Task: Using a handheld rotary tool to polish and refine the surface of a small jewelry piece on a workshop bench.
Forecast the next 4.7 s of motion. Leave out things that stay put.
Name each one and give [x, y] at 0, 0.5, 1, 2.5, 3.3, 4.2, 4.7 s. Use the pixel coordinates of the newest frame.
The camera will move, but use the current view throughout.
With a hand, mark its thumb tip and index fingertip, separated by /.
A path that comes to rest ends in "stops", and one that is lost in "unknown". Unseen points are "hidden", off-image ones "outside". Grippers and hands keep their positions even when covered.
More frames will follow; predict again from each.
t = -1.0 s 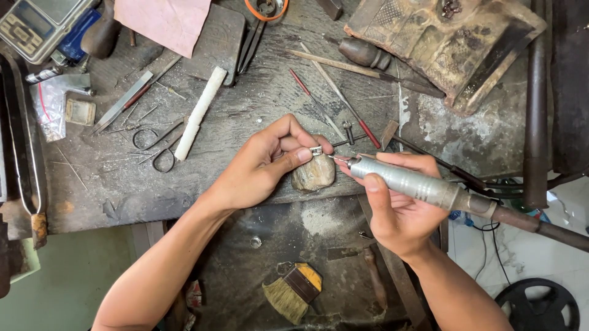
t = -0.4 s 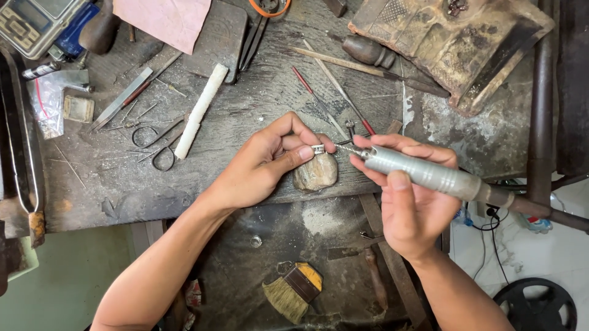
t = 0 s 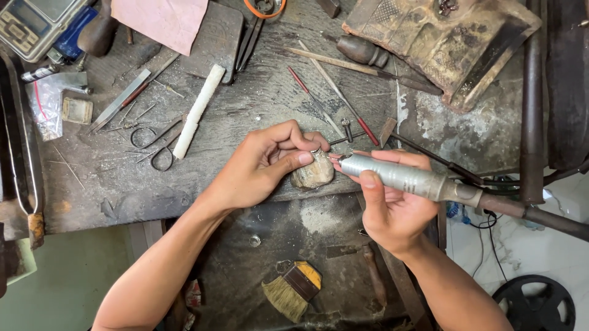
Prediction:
right hand: [362, 175]/[377, 155] [351, 171]/[371, 152] [347, 165]/[362, 148] [350, 166]/[367, 151] [342, 167]/[358, 154] [345, 168]/[361, 151] [339, 169]/[359, 153]

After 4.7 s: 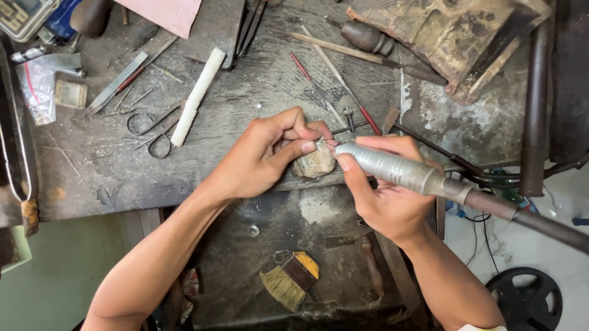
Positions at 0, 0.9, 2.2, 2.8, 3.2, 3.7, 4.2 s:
small silver ring: [320, 141] [316, 134] [315, 128] [313, 126] [315, 130] [312, 128] [308, 129]
silver rotary tool handpiece: [399, 170] [409, 170] [407, 163] [406, 161] [408, 161] stops
left hand: [314, 142]/[299, 147] [313, 140]/[317, 125] [308, 130]/[315, 119] [306, 125]/[314, 119] [310, 134]/[318, 118] [308, 136]/[305, 91] [304, 139]/[293, 85]
right hand: [342, 159]/[363, 142] [364, 163]/[378, 145] [366, 158]/[380, 137] [366, 155]/[379, 133] [367, 155]/[381, 132] stops

